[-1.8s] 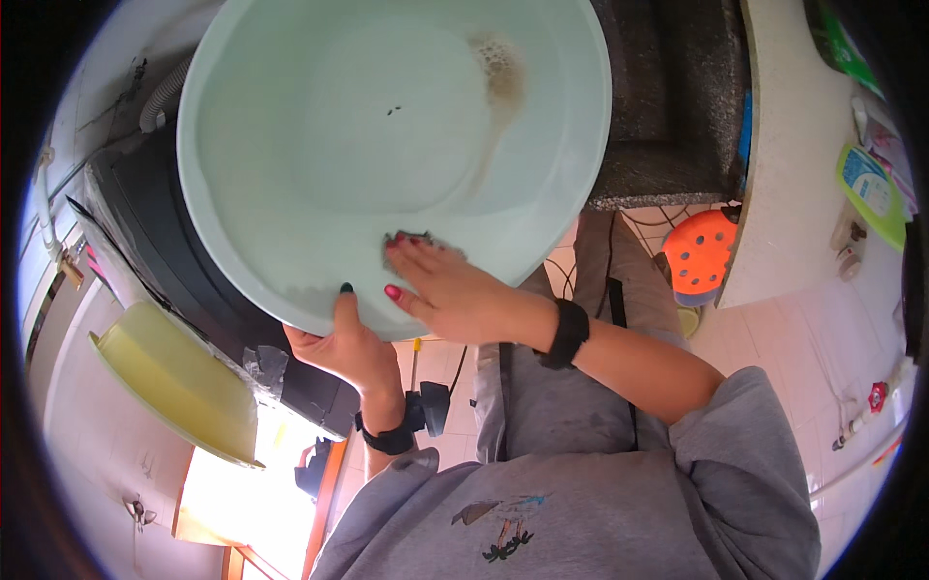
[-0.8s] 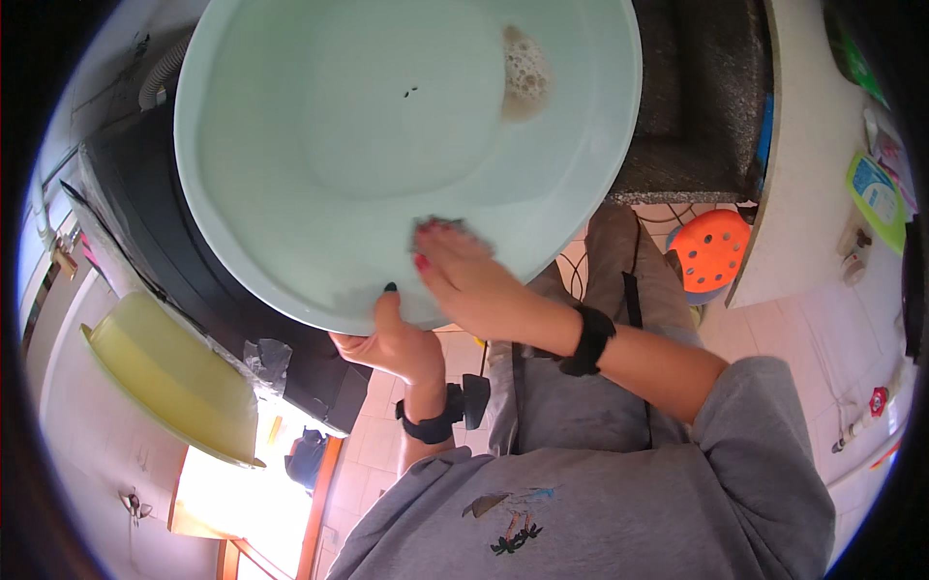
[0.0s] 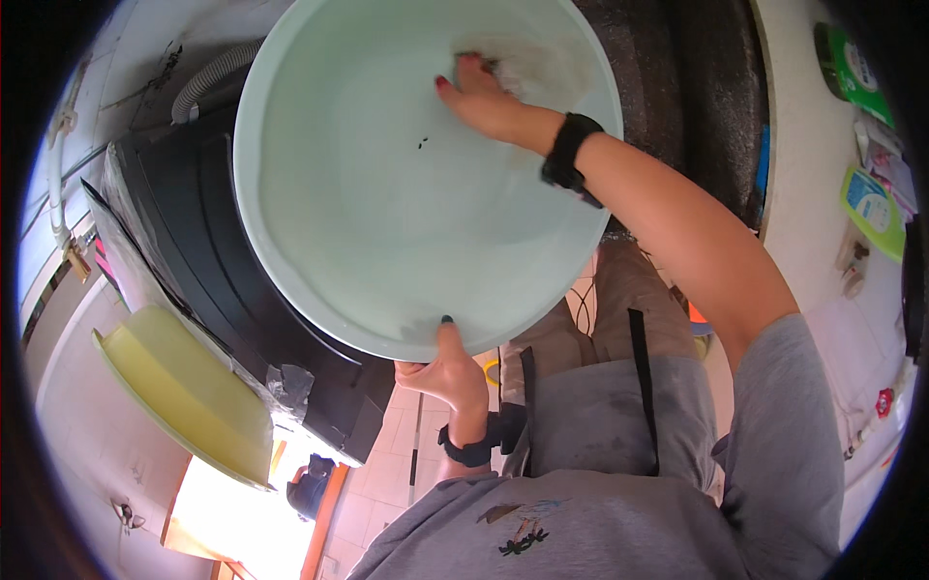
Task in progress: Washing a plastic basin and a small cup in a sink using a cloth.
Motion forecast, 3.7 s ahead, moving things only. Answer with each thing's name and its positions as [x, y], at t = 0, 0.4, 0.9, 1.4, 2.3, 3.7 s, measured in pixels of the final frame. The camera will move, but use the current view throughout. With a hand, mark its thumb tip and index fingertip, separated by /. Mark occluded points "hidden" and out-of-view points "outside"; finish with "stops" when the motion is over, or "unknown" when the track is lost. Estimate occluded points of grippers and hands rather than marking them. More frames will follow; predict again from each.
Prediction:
pale green plastic basin: [427, 162] [439, 150] [412, 193] [336, 120] [507, 65] [515, 147]
small grey cleaning cloth: [479, 65] [451, 227] [500, 215] [434, 195] [658, 267] [647, 107]
left hand: [443, 321]/[439, 324] [433, 315]/[422, 307] [387, 361]/[380, 358] [359, 431]/[379, 433] [433, 338]/[445, 288] [491, 348]/[475, 363]
right hand: [441, 87]/[459, 67] [422, 281]/[425, 254] [521, 257]/[509, 252] [446, 225]/[439, 217] [743, 278]/[640, 175] [608, 96]/[590, 88]

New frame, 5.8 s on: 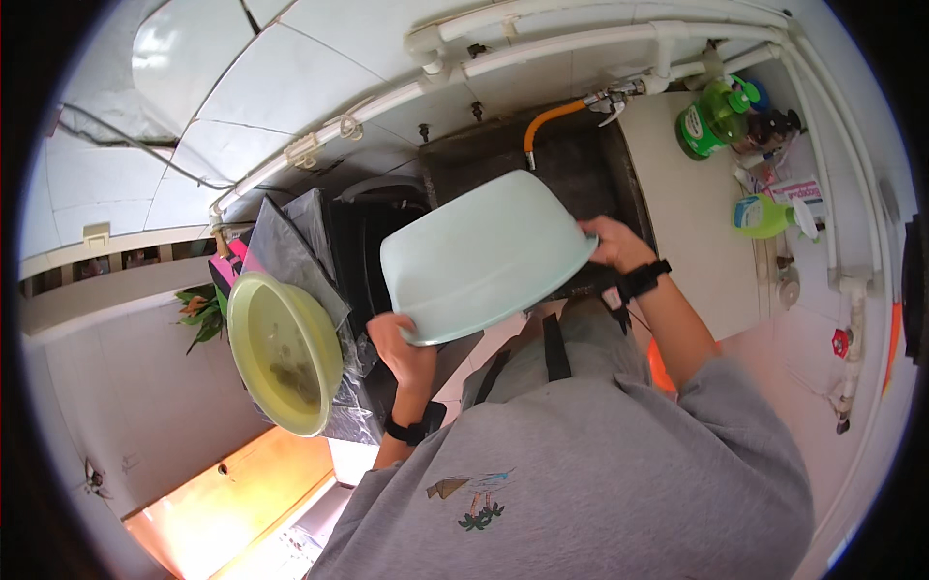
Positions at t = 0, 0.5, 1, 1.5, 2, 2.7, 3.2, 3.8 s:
pale green plastic basin: [486, 257] [467, 245] [475, 233] [501, 211] [486, 220] [481, 226] [481, 225] [490, 219]
small grey cleaning cloth: [589, 235] [565, 240] [532, 248] [492, 257] [474, 248] [482, 227] [468, 211] [484, 255]
left hand: [418, 331]/[408, 334] [397, 287]/[412, 269] [446, 254]/[466, 251] [489, 257]/[491, 253] [454, 247]/[462, 254] [445, 247]/[453, 259] [443, 252]/[447, 266] [440, 248]/[442, 272]
right hand: [575, 220]/[563, 220] [566, 248]/[556, 251] [520, 239]/[499, 203] [500, 251]/[472, 212] [477, 249]/[458, 219] [481, 231]/[474, 208] [473, 228]/[465, 197] [493, 253]/[481, 224]

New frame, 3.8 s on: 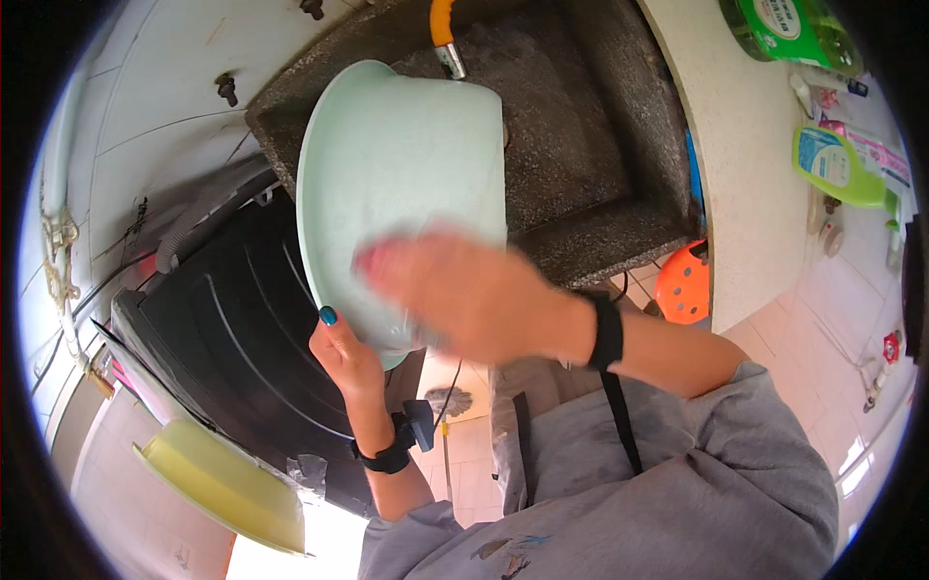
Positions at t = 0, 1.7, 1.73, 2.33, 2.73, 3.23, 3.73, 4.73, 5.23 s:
pale green plastic basin: [404, 200] [354, 206] [355, 204] [364, 191] [354, 203] [347, 230] [354, 215] [377, 225] [375, 211]
small grey cleaning cloth: [414, 312] [403, 118] [396, 139] [414, 38] [372, 175] [418, 108] [355, 304] [385, 196] [398, 339]
left hand: [325, 310]/[350, 331] [288, 296]/[322, 318] [286, 291]/[320, 314] [297, 280]/[330, 310] [302, 275]/[333, 309] [331, 339]/[359, 349] [285, 254]/[315, 278] [346, 302]/[368, 316] [332, 316]/[359, 315]
right hand: [430, 292]/[387, 247] [391, 216]/[341, 186] [390, 209]/[340, 172] [403, 96]/[400, 97] [385, 178]/[348, 134] [431, 81]/[412, 83] [400, 313]/[354, 295] [395, 230]/[350, 178] [412, 324]/[365, 308]

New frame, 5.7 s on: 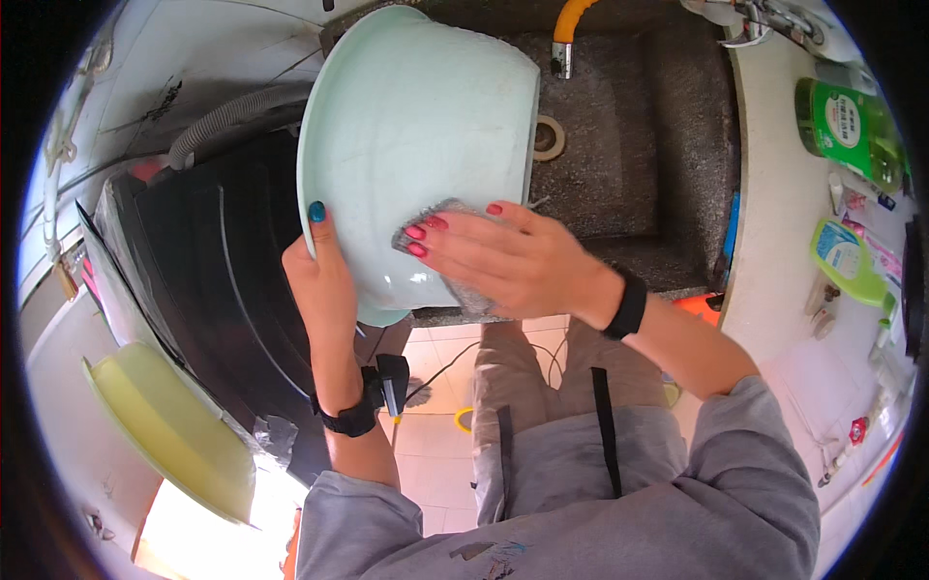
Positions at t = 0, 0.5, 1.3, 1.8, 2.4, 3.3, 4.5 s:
pale green plastic basin: [417, 159] [401, 158] [371, 177] [367, 172] [354, 175] [360, 183] [416, 178]
small grey cleaning cloth: [443, 244] [405, 216] [389, 211] [387, 91] [366, 225] [337, 195] [508, 81]
left hand: [316, 204]/[336, 256] [289, 207]/[313, 251] [304, 240]/[333, 271] [275, 231]/[307, 244] [286, 241]/[305, 245] [310, 232]/[339, 233] [298, 237]/[321, 230]
right hand: [475, 259]/[431, 232] [436, 249]/[393, 202] [447, 224]/[405, 191] [401, 151]/[365, 84] [394, 238]/[342, 177] [381, 281]/[332, 226] [483, 100]/[509, 66]

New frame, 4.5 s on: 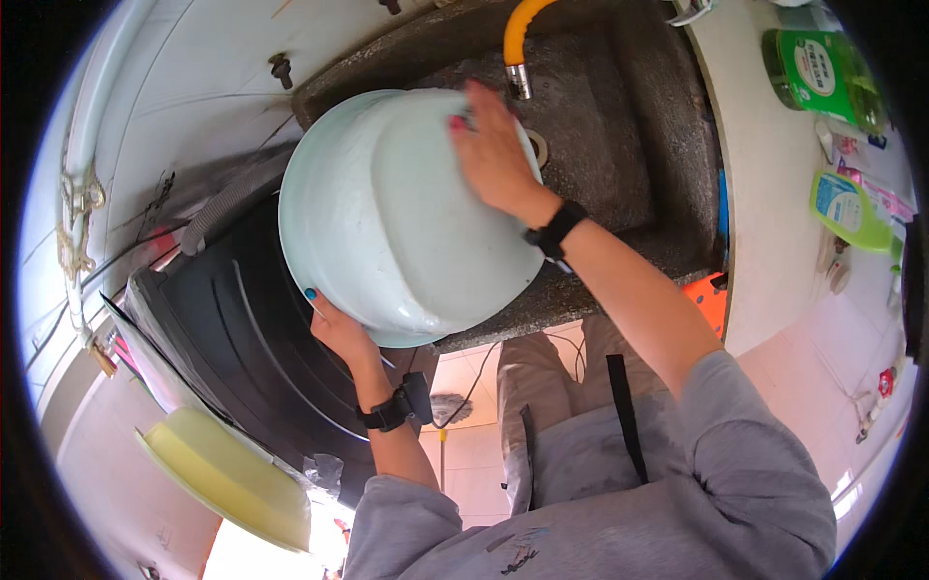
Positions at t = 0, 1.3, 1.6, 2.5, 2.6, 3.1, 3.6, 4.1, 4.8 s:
pale green plastic basin: [411, 217] [411, 213] [413, 198] [441, 227] [450, 230] [522, 222] [520, 216] [487, 212] [399, 243]
small grey cleaning cloth: [472, 113] [553, 225] [491, 290] [656, 172] [659, 122] [649, 106] [680, 196] [658, 201] [522, 155]
left hand: [315, 292]/[335, 280] [315, 294]/[327, 277] [346, 306]/[356, 282] [422, 319]/[422, 305] [425, 313]/[423, 312] [477, 251]/[464, 259] [471, 215]/[457, 218] [451, 155]/[442, 159] [323, 317]/[325, 298]
right hand: [452, 138]/[470, 97] [542, 219]/[526, 218] [490, 286]/[484, 272] [673, 160]/[664, 129] [665, 119]/[677, 67] [653, 93]/[645, 66] [686, 174]/[675, 179] [674, 178]/[654, 181] [512, 143]/[507, 136]

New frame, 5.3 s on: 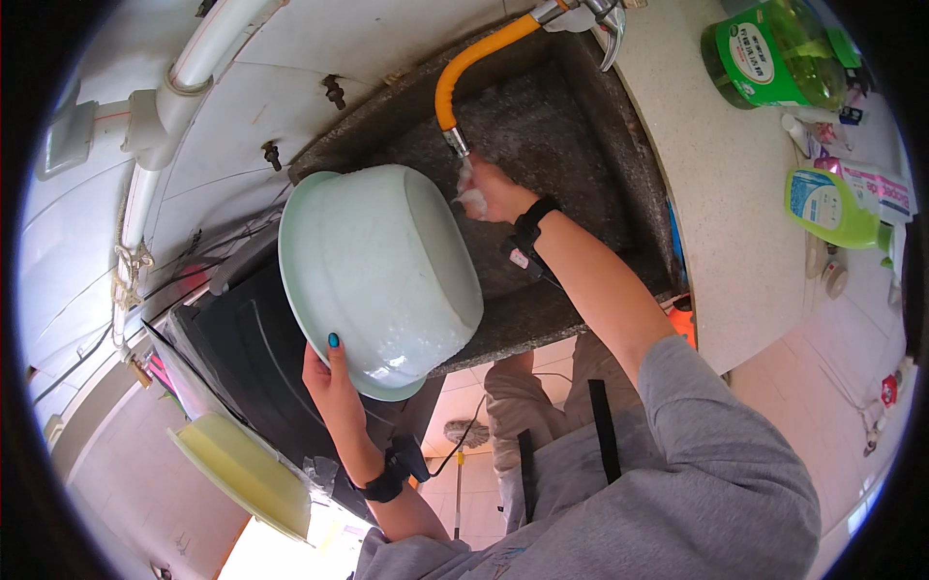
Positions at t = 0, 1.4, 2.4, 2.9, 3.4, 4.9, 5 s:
pale green plastic basin: [379, 278] [393, 273] [415, 270] [452, 350] [497, 264] [497, 224] [497, 224]
small grey cleaning cloth: [470, 194] [707, 142] [712, 136] stops
left hand: [331, 339]/[334, 325] [351, 357]/[354, 344] [389, 331]/[380, 325] [417, 507]/[421, 489] [500, 394]/[517, 369] [452, 161]/[456, 154] [458, 160]/[468, 154]
right hand: [462, 157]/[463, 178] [700, 164]/[718, 150] [493, 149]/[488, 150] [629, 213]/[601, 216] [642, 219]/[637, 211] [470, 154]/[456, 156] [470, 158]/[457, 163]

